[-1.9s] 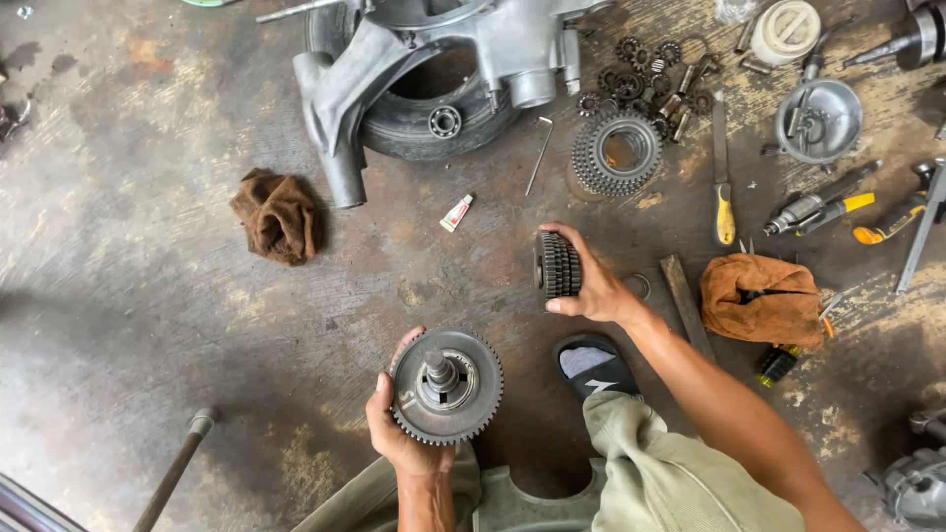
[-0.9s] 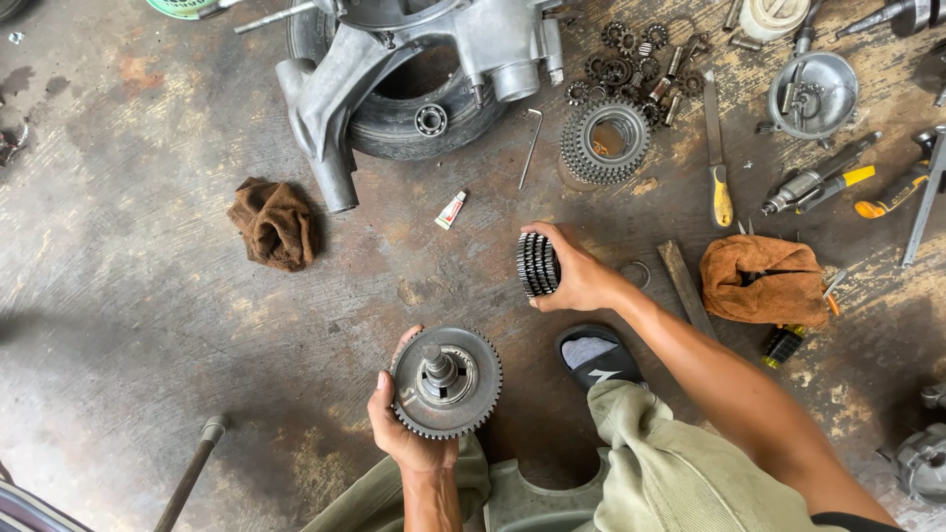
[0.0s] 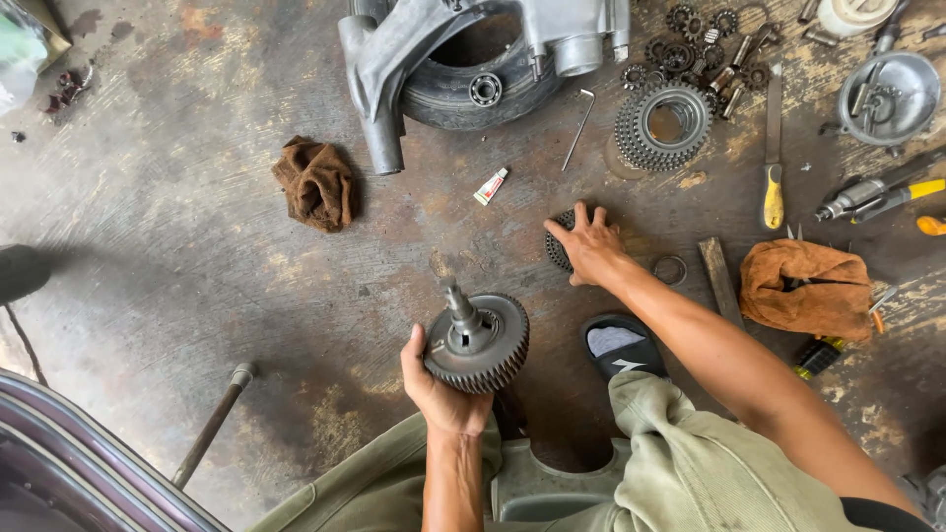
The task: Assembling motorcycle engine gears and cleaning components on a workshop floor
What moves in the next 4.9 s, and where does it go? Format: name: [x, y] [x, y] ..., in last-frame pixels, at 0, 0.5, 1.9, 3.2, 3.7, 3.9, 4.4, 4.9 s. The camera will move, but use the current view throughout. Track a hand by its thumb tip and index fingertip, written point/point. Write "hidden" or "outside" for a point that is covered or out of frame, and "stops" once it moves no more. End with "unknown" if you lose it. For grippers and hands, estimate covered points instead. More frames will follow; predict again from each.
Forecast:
steel shaft with stacked gears: [476, 343] [482, 330] [489, 329] [494, 325] [500, 322] stops
small steel gear stack: [573, 238] [577, 234] [577, 234] [623, 217] [657, 215] stops
left hand: [413, 332]/[461, 305] [428, 304]/[467, 311] [436, 308]/[464, 303] [443, 303]/[467, 298] [449, 301]/[473, 295] [452, 298]/[475, 294] stops
right hand: [580, 280]/[547, 223] [578, 273]/[555, 223] [572, 274]/[559, 209] [642, 210]/[645, 191] [676, 206]/[688, 186] [632, 212]/[633, 193] [714, 202]/[704, 197] [698, 223]/[702, 204]

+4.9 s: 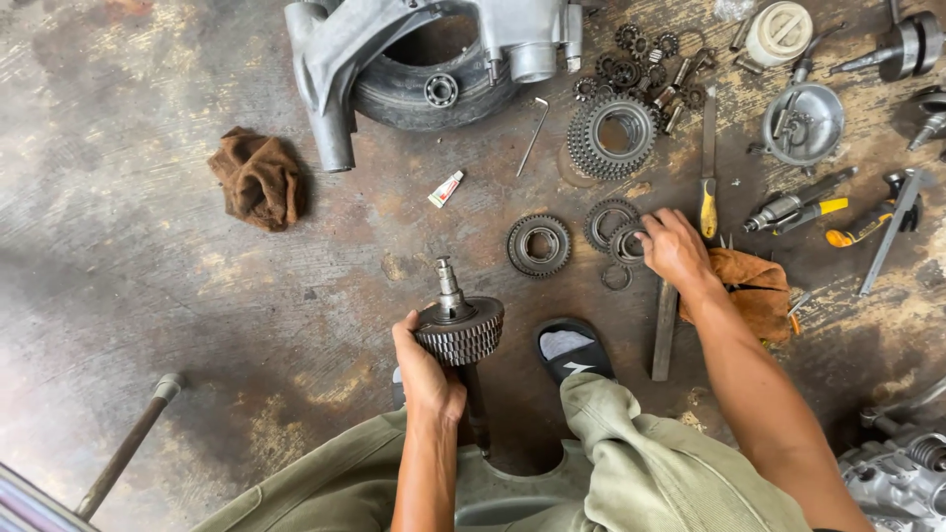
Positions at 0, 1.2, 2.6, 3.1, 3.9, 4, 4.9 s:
large steel gear: [538, 247] [536, 250] [524, 294] [524, 295] [537, 287] [539, 287] [548, 271]
medium steel gear: [538, 244] [536, 247] [535, 292] [535, 293] [547, 285] [551, 285] [561, 271]
right hand: [638, 235]/[642, 217] [539, 244]/[549, 220] [530, 283]/[501, 259] [531, 280]/[505, 260] [534, 279]/[510, 259] [537, 279]/[512, 257] [545, 260]/[525, 236]

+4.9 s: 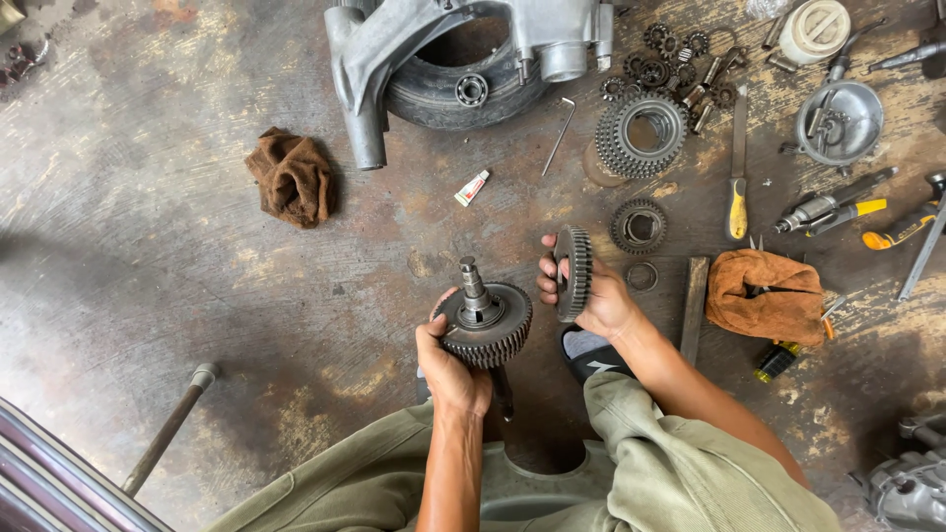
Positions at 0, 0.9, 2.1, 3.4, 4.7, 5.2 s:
steel shaft with stacked gears: [485, 324] [482, 325] [471, 325] [466, 325] [475, 325] [483, 330]
large steel gear: [568, 275] [549, 256] [544, 250] [544, 250] [545, 286] [625, 247]
medium steel gear: [581, 275] [562, 253] [561, 254] [546, 247] [556, 284] [631, 257]
left hand: [436, 316]/[445, 290] [433, 314]/[443, 291] [422, 308]/[443, 298] [413, 306]/[436, 299] [432, 309]/[443, 298] [426, 312]/[446, 291]
right hand: [565, 264]/[545, 239] [567, 244]/[563, 223] [561, 254]/[573, 237] [533, 284]/[539, 224] [548, 312]/[536, 241] [700, 219]/[628, 172]

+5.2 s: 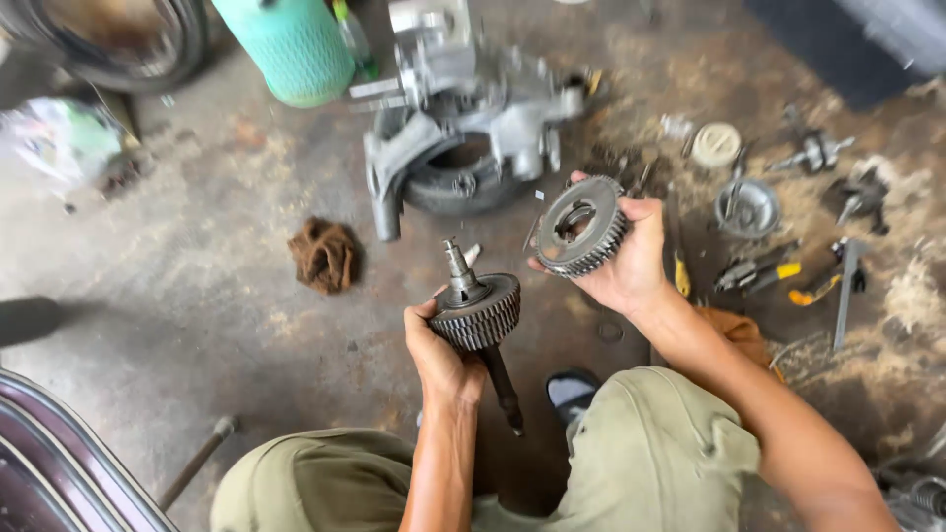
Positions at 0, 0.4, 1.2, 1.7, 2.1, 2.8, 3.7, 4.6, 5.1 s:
steel shaft with stacked gears: [476, 312] [485, 324] [502, 316] [503, 314] [506, 314] [505, 311] [505, 306] [506, 307] [529, 290]
large steel gear: [578, 225] [632, 254] [618, 285] [616, 283] [619, 288] [616, 284] [614, 280] [617, 282] [698, 248]
medium steel gear: [587, 236] [629, 267] [616, 296] [614, 294] [617, 299] [615, 295] [613, 291] [616, 293] [689, 262]
left hand: [427, 295]/[444, 282] [419, 290]/[452, 277] [447, 279]/[472, 269] [450, 277]/[476, 268] [454, 278]/[482, 267] [453, 275]/[479, 268] [454, 272]/[478, 264] [454, 273]/[479, 261] [542, 310]/[476, 233]
right hand: [629, 196]/[577, 172] [719, 209]/[652, 209] [695, 266]/[645, 249] [684, 260]/[639, 244] [686, 265]/[646, 248] [682, 264]/[645, 249] [683, 258]/[644, 245] [688, 262]/[649, 248] [822, 211]/[748, 193]

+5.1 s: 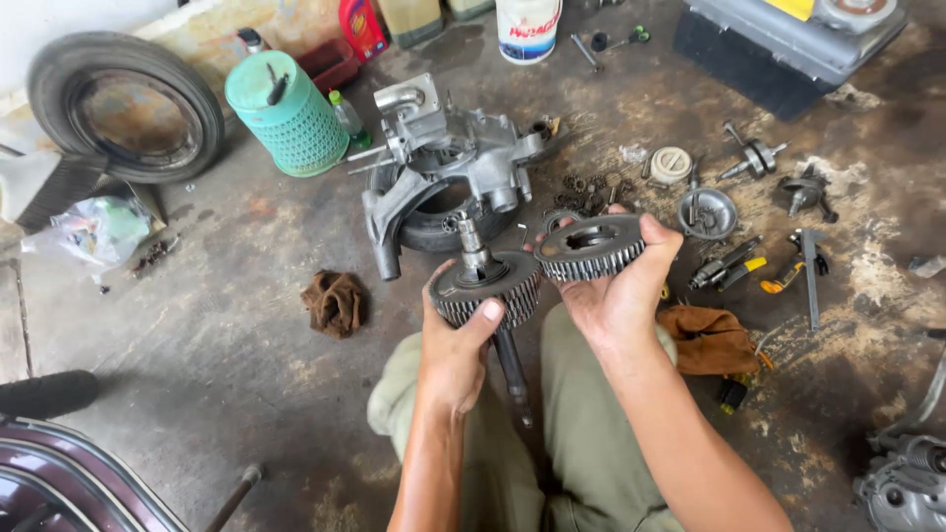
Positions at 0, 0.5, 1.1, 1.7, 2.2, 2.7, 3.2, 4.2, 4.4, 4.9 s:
steel shaft with stacked gears: [486, 291] [520, 349] [497, 349] [506, 369] stops
large steel gear: [591, 242] [591, 290] [616, 307] [615, 310] [589, 258] [599, 275] [600, 274] [606, 282] stops
medium steel gear: [594, 259] [595, 304] [617, 324] [617, 321] [604, 288] [627, 283] [613, 281] [618, 291] stops
left hand: [495, 301]/[450, 263] [542, 371]/[489, 336] [520, 359]/[457, 345] [609, 352]/[608, 313] [560, 272]/[566, 267] [594, 299]/[595, 267] [597, 318]/[602, 276] [596, 334]/[608, 288] [593, 335]/[607, 289] [588, 336]/[602, 293]
right hand: [651, 203]/[622, 208] [641, 273]/[617, 262] [671, 288]/[651, 282] [673, 275]/[634, 271] [632, 300]/[634, 290] [603, 294]/[633, 295] [571, 334]/[600, 319] [572, 333]/[659, 264] [571, 334]/[650, 268] [564, 339]/[649, 269]

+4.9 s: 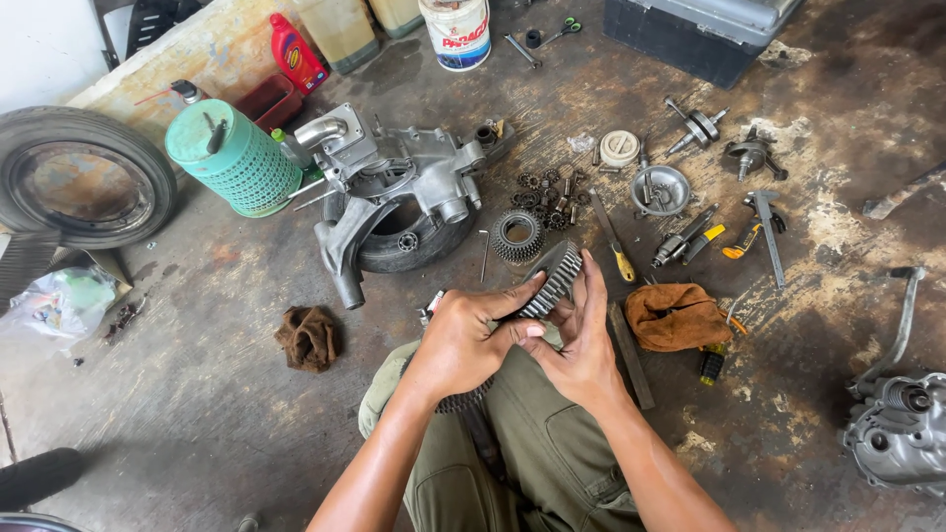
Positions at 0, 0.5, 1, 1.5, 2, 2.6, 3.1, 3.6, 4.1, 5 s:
large steel gear: [547, 281] [536, 278] [512, 270] [513, 276] [521, 284] [531, 297] [512, 269] [503, 272] [512, 283] [525, 274]
medium steel gear: [559, 287] [562, 287] [570, 286] [589, 287] [586, 290] [591, 292] [598, 293] [598, 278] stops
left hand: [533, 330]/[540, 286] [525, 312]/[532, 272] [496, 293]/[505, 259] [501, 302]/[516, 291] [493, 297]/[512, 300] [497, 311]/[507, 302] [489, 290]/[482, 275] [478, 286]/[460, 274] [470, 308]/[474, 281] [521, 315]/[509, 289]
right hand: [520, 336]/[589, 255] [526, 332]/[594, 250] [538, 337]/[610, 252] [570, 331]/[624, 257] [568, 333]/[622, 256] [574, 332]/[622, 258] [623, 316]/[615, 246] [638, 298]/[582, 234] [633, 302]/[593, 235] [643, 297]/[595, 255]

